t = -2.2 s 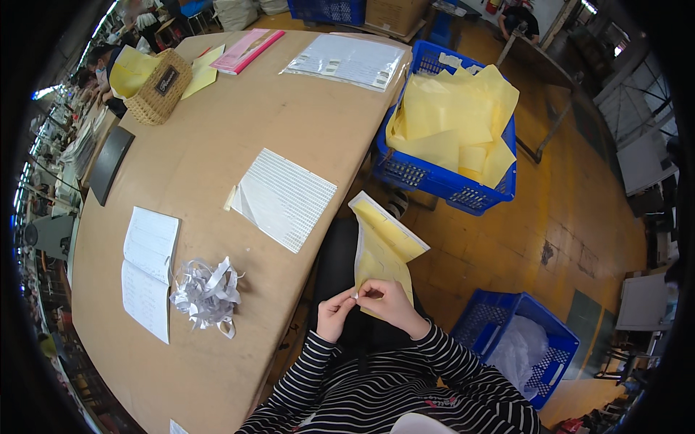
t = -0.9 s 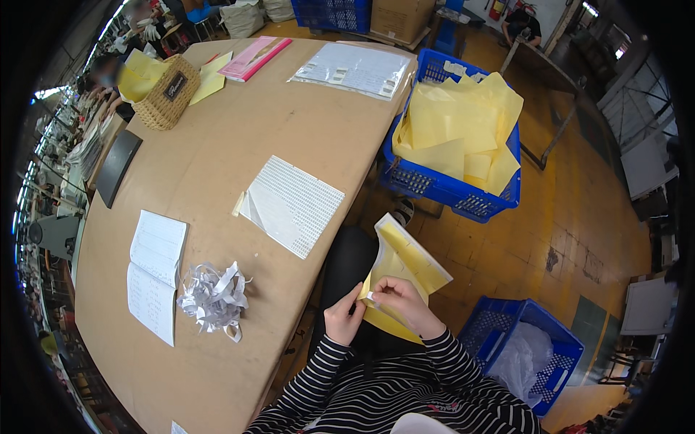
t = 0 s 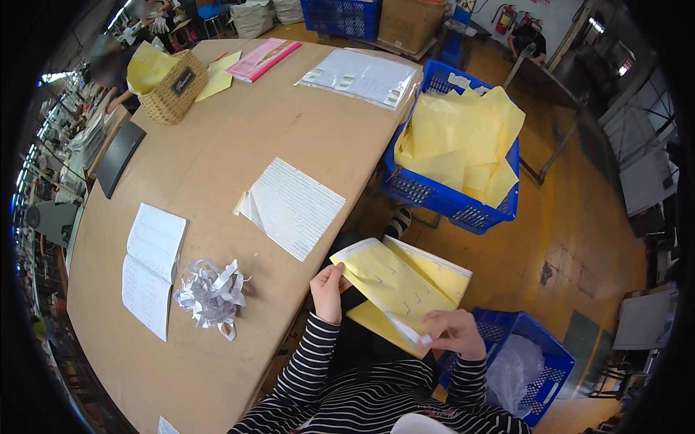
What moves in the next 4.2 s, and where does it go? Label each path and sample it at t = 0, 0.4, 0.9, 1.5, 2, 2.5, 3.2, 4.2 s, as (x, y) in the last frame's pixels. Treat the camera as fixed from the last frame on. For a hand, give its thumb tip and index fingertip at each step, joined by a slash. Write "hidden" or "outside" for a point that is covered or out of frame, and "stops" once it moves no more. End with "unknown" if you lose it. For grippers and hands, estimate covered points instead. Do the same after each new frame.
yellow sticker backing sheet: (400, 288) (401, 267) (401, 261) (426, 290) (425, 295) (421, 286) (419, 284) (398, 289)
small bunch of white sticker strips: (413, 333) (516, 338) (552, 303) (389, 290) (385, 290) (386, 288) (384, 287) (544, 258)
left hand: (339, 262)/(349, 271) (338, 249)/(348, 253) (364, 260)/(368, 260) (377, 289)/(383, 288) (375, 300)/(379, 296) (377, 304)/(379, 297) (373, 303)/(375, 300) (325, 304)/(330, 308)
right hand: (428, 340)/(430, 337) (565, 337)/(552, 345) (553, 316)/(559, 304) (389, 288)/(390, 284) (381, 293)/(384, 288) (382, 300)/(385, 293) (392, 290)/(394, 287) (560, 266)/(555, 254)

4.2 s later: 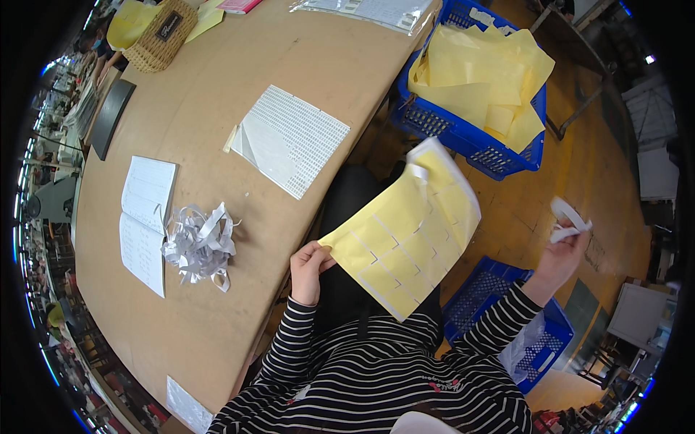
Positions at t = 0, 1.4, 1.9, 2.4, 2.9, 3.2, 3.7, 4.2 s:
yellow sticker backing sheet: (407, 233) (405, 213) (403, 217) (405, 215) (399, 221) (401, 234) (417, 234) (418, 243)
small bunch of white sticker strips: (567, 220) (388, 233) (459, 221) (414, 232) (489, 226) (405, 196) (375, 227) (373, 225)
left hand: (326, 247)/(332, 252) (360, 246)/(361, 225) (365, 252)/(372, 238) (369, 254)/(373, 248) (354, 262)/(357, 260) (376, 288)/(374, 287) (375, 281)/(365, 239) (371, 261)/(362, 223)
right hand: (583, 234)/(579, 219) (399, 243)/(392, 243) (459, 223)/(453, 217) (430, 230)/(422, 226) (498, 221)/(507, 204) (410, 204)/(414, 180) (379, 239)/(378, 235) (383, 235)/(377, 230)

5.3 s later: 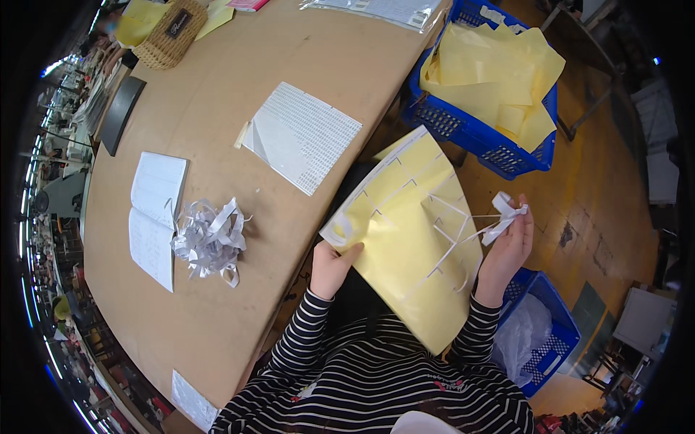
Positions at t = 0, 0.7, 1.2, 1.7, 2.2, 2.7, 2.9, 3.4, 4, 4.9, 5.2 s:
yellow sticker backing sheet: (410, 239) (430, 218) (421, 238) (395, 253) (385, 240) (388, 240) (389, 238) (378, 241) (383, 240) (403, 251) (404, 271)
small bunch of white sticker strips: (503, 217) (382, 253) (476, 213) (522, 217) (380, 203) (431, 210) (456, 203) (384, 226) (401, 191) (589, 241) (500, 182)
left hand: (358, 244)/(357, 232) (372, 250)/(371, 228) (346, 239)/(353, 238) (310, 228)/(324, 232) (326, 220)/(339, 219) (358, 229)/(343, 211) (356, 229)/(346, 213) (355, 229)/(347, 214) (354, 229)/(345, 214) (333, 244)/(327, 222) (339, 289)/(349, 284)
right hand: (516, 215)/(522, 197) (398, 248)/(390, 245) (494, 208)/(494, 195) (541, 216)/(548, 203) (401, 227)/(393, 213) (438, 213)/(433, 201) (455, 211)/(457, 191) (394, 233)/(392, 226) (403, 196)/(407, 184) (609, 243)/(598, 220) (486, 206)/(511, 176)

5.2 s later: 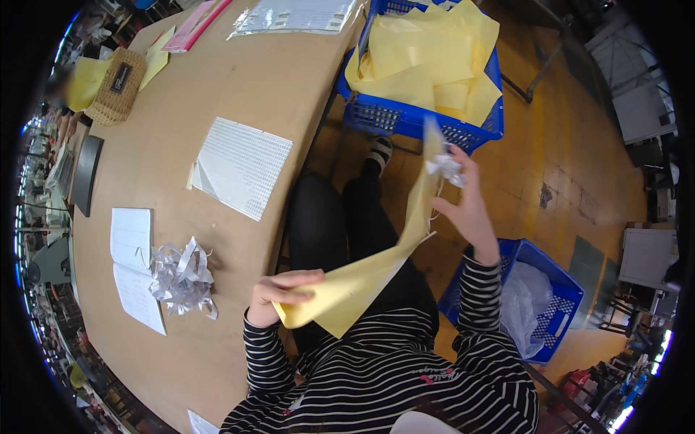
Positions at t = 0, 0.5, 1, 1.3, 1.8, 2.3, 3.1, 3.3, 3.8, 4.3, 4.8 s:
yellow sticker backing sheet: (364, 277) (333, 300) (328, 266) (308, 252) (352, 302) (363, 247) (394, 189) (372, 173) (340, 220) (334, 239) (319, 224)
small bunch of white sticker strips: (445, 166) (309, 231) (471, 176) (534, 192) (376, 225) (508, 214) (520, 272) (358, 240) (331, 296) (339, 242) (320, 311)
left hand: (304, 306)/(311, 299) (319, 275)/(316, 228) (321, 269)/(321, 238) (280, 265)/(273, 231) (345, 278)/(346, 232) (301, 239)/(300, 202) (336, 213)/(337, 183) (343, 250)/(342, 219) (326, 302)/(322, 271) (328, 321)/(325, 299) (322, 309)/(319, 287)
right hand: (437, 193)/(455, 157) (318, 241)/(309, 235) (494, 173)/(502, 159) (556, 195)/(550, 174) (372, 235)/(361, 192) (531, 193)/(532, 179) (538, 262)/(541, 202) (370, 235)/(358, 206) (337, 282)/(316, 264) (343, 226)/(331, 182) (328, 300)/(307, 290)

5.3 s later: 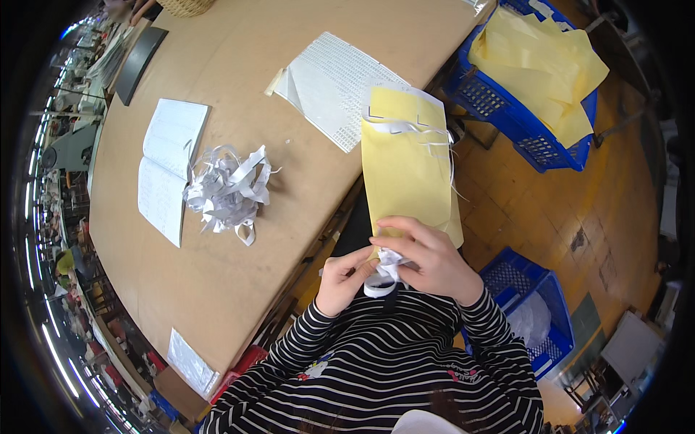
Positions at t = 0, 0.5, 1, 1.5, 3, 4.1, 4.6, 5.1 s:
yellow sticker backing sheet: (407, 174) (413, 185) (401, 197) (451, 207) (427, 205) (427, 176) (446, 198) (431, 195)
small bunch of white sticker strips: (387, 271) (476, 224) (378, 187) (387, 264) (620, 280) (435, 165) (490, 211) (556, 242)
left hand: (373, 263)/(378, 242) (370, 265)/(376, 246) (361, 273)/(366, 259) (350, 228)/(350, 201) (275, 170)/(272, 155) (257, 157)/(257, 141) (256, 175)/(258, 161) (282, 166)/(285, 146)
right hand: (403, 258)/(389, 244) (485, 204)/(494, 185) (390, 179)/(383, 136) (395, 250)/(384, 232) (625, 292)/(631, 279) (437, 147)/(437, 129) (486, 194)/(481, 182) (574, 245)/(571, 233)

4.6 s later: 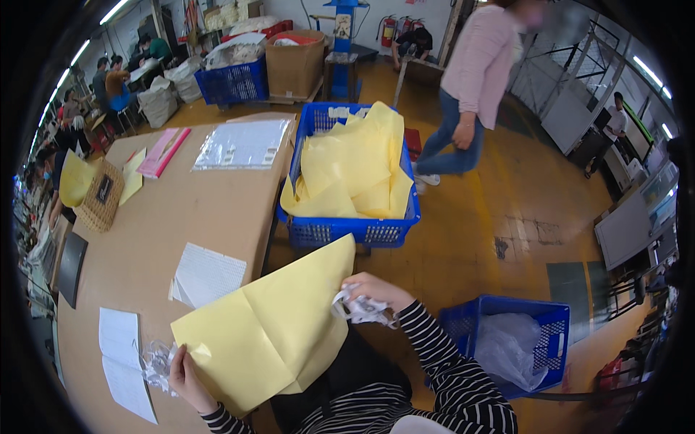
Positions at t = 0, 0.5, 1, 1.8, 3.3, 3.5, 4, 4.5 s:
yellow sticker backing sheet: (271, 325) (278, 328) (293, 264) (357, 169) (346, 170) stops
small bunch of white sticker strips: (362, 307) (444, 281) (461, 322) (479, 357) (147, 381) (174, 361) (171, 358) (173, 347)
large tangled ball of white sticker strips: (159, 366) (159, 366) (159, 366) (159, 366) (159, 366) (191, 355) (180, 355) (178, 347)
left hand: (183, 356)/(181, 347) (198, 346)/(194, 332) (237, 256)/(208, 221) (326, 176)/(326, 166) (163, 380)/(129, 383) (208, 366)/(171, 348) (185, 364)/(149, 363) (189, 349)/(171, 348)
right hand: (349, 298)/(342, 292) (460, 269)/(449, 265) (480, 314)/(479, 310) (494, 356)/(499, 351) (300, 378)/(285, 364) (292, 362)/(279, 351) (185, 383)/(155, 362) (181, 354)/(169, 339)

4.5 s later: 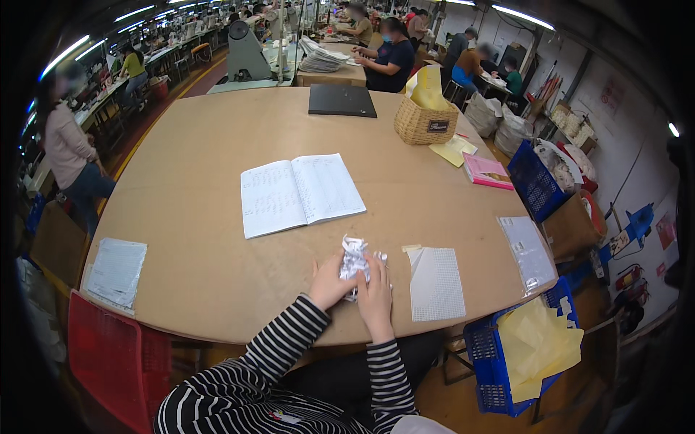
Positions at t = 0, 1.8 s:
small bunch of white sticker strips: (354, 258) (353, 320)
large tangled ball of white sticker strips: (356, 264) (351, 322)
left hand: (362, 278)/(345, 252) (373, 236)/(379, 235)
right hand: (358, 273)/(367, 256) (440, 231)/(447, 221)

